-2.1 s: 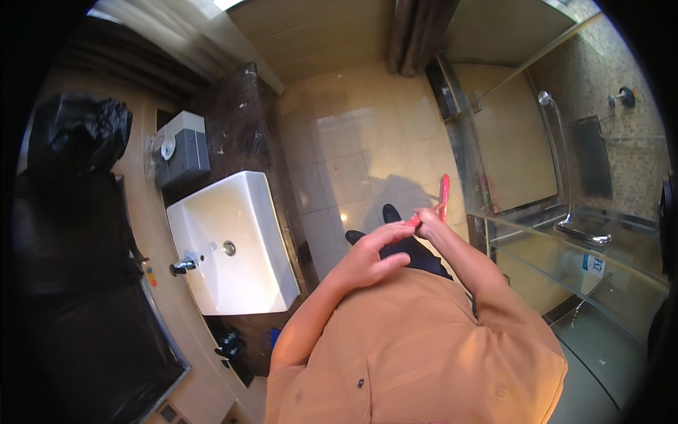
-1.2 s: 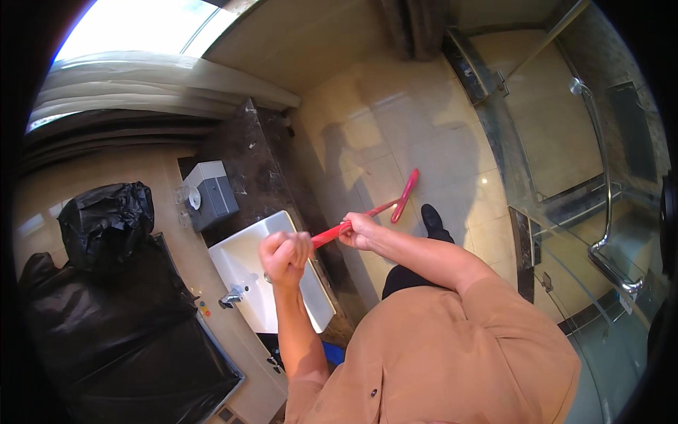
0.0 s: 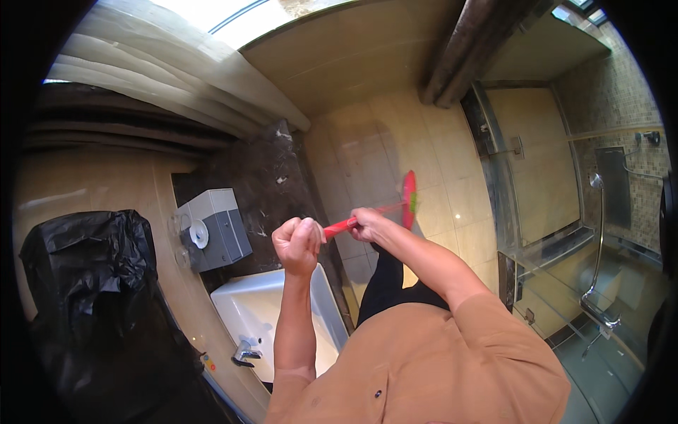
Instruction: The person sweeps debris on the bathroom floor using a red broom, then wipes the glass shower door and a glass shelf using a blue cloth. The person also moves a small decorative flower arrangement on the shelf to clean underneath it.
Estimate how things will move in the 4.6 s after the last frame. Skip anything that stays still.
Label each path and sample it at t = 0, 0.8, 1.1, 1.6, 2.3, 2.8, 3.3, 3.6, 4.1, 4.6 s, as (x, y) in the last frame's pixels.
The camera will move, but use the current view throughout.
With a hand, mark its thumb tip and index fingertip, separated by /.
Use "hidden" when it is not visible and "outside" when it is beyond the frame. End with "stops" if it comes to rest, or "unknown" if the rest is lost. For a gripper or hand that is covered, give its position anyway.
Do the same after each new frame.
red broom: (381, 210) (346, 123) (322, 84) (342, 91) (354, 154) (420, 201) (435, 214) (415, 183) (346, 132) (290, 95)
left hand: (305, 222)/(300, 247) (336, 178)/(324, 190) (384, 133)/(371, 136) (365, 124)/(356, 135) (426, 219)/(409, 227) (407, 275)/(405, 273) (393, 291)/(394, 292) (380, 263)/(380, 265) (375, 213)/(377, 217) (366, 204)/(368, 207)
right hand: (348, 215)/(349, 218) (333, 180)/(336, 181) (319, 149)/(325, 148) (327, 161)/(332, 160) (357, 193)/(363, 193) (488, 235)/(498, 243) (509, 267)/(517, 271) (489, 215)/(499, 221) (403, 142)/(420, 147) (325, 93)/(322, 95)

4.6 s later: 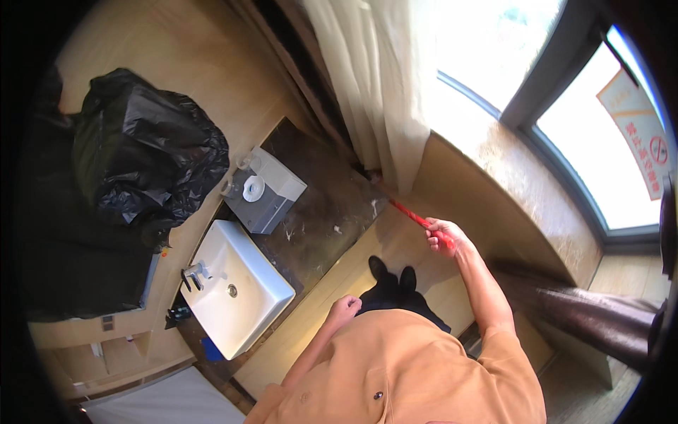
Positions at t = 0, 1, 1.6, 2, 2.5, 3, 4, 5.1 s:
red broom: (409, 213) (313, 105) (318, 114) (309, 107) (309, 107) (309, 107) hidden hidden
left hand: (360, 302)/(359, 303) (360, 288)/(361, 291) (383, 296)/(385, 299) (388, 318)/(391, 319) (413, 363)/(416, 364) (411, 350)/(418, 349) (353, 392)/(360, 390) (291, 421)/(294, 416)
right hand: (430, 226)/(427, 223) (297, 97)/(306, 96) (313, 103)/(320, 102) (363, 174)/(365, 171) (368, 266)/(374, 264) (347, 321)/(350, 315) (280, 378)/(281, 373) (224, 341)/(215, 328)

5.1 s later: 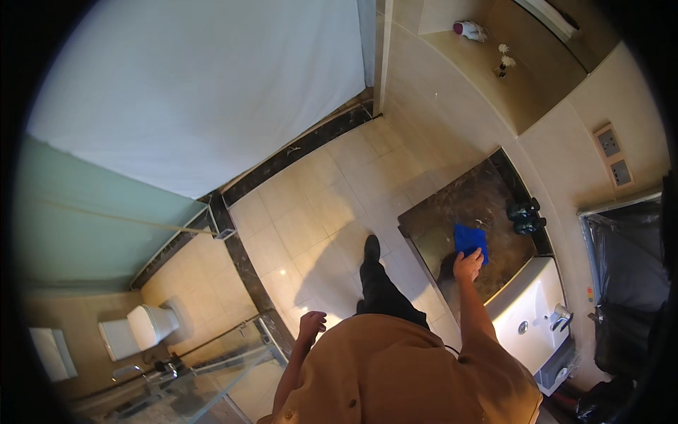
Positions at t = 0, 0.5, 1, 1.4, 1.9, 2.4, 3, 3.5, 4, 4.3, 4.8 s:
blue cloth: (470, 243) (468, 236) (465, 230) (451, 228) (427, 232) (464, 223) (477, 213) (470, 209) (448, 207) (423, 190) (429, 88)
left hand: (322, 315)/(325, 314) (329, 258)/(331, 260) (332, 220)/(332, 224) (319, 175)/(320, 179) (323, 160)/(320, 166) (318, 149)/(313, 153) (345, 133)/(340, 136) (346, 117)/(342, 120) (343, 96)/(337, 99) (358, 103)/(352, 105) (420, 99)/(414, 106)
right hand: (462, 253)/(481, 248) (459, 241)/(477, 239) (456, 236)/(474, 235) (443, 235)/(460, 238) (419, 240)/(438, 249) (454, 226)/(469, 237) (460, 208)/(479, 225) (455, 202)/(474, 225) (436, 216)/(447, 223) (422, 202)/(423, 206) (434, 109)/(432, 107)

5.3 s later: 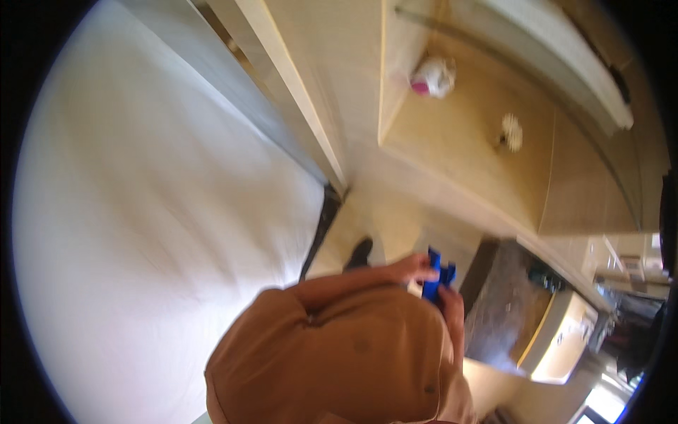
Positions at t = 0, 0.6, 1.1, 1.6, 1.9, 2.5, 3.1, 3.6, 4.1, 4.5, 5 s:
blue cloth: (438, 276) (429, 241) (442, 244) (454, 247) (455, 250) hidden hidden hidden (444, 268) (444, 277) (436, 273)
left hand: (436, 278)/(437, 276) (432, 256)/(430, 254) (435, 251)/(431, 248) (426, 233)/(425, 212) outside unknown
right hand: (440, 288)/(436, 284) (450, 261)/(438, 249) (451, 258)/(439, 245) (471, 261)/(465, 244) (474, 265)/(468, 250) (466, 258)/(460, 245) (456, 257)/(450, 245) (448, 254)/(445, 242) (459, 271)/(452, 259) (462, 275)/(457, 265) (453, 268)/(447, 259)

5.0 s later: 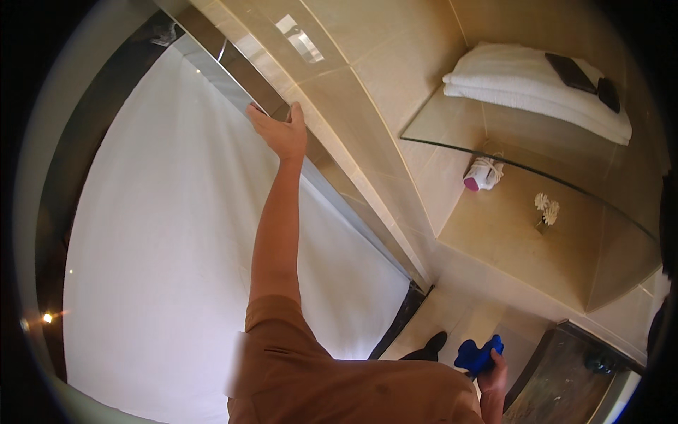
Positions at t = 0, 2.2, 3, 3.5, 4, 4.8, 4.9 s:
blue cloth: (478, 355) (408, 316) (427, 294) hidden hidden (395, 255) (394, 236)
left hand: (294, 107)/(249, 107) (301, 110)/(260, 110) (296, 103)/(252, 97) (304, 100)/(257, 95) (307, 100)/(259, 94) (293, 101)/(250, 96) (297, 104)/(254, 97)
right hand: (494, 350)/(492, 342) (420, 308)/(425, 298) (435, 291)/(436, 285) (439, 286)/(438, 280) (439, 286)/(438, 279) (416, 256)/(414, 237) (412, 241)/(411, 219)

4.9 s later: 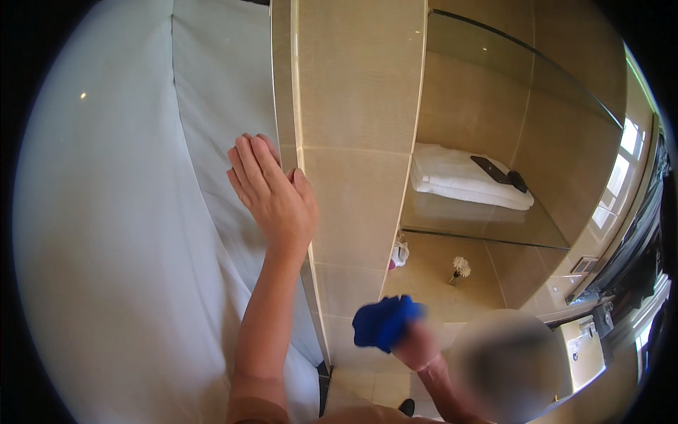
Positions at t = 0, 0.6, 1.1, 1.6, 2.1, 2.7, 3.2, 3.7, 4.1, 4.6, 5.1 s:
blue cloth: (386, 322) (383, 259) (250, 107) (248, 14) (220, 149) (240, 142) (287, 34) (320, 270) (289, 162) (271, 206) (282, 294)
left hand: (296, 171)/(256, 138) (299, 197)/(266, 167) (303, 227)/(287, 204) (309, 228)/(289, 204) (314, 233)/(292, 208) (306, 236)/(287, 220) (301, 243)/(271, 218) (288, 262)/(275, 224) (299, 253)/(279, 232) (326, 310)/(304, 287) (331, 346)/(306, 332)
right hand: (416, 318)/(395, 302) (414, 269)/(396, 251) (245, 165)/(230, 130) (241, 49)/(219, 30) (229, 184)/(210, 166) (241, 187)/(232, 172) (266, 61)/(276, 47) (314, 290)/(312, 266) (283, 200)/(274, 168) (271, 250)/(257, 224) (294, 324)/(284, 312)

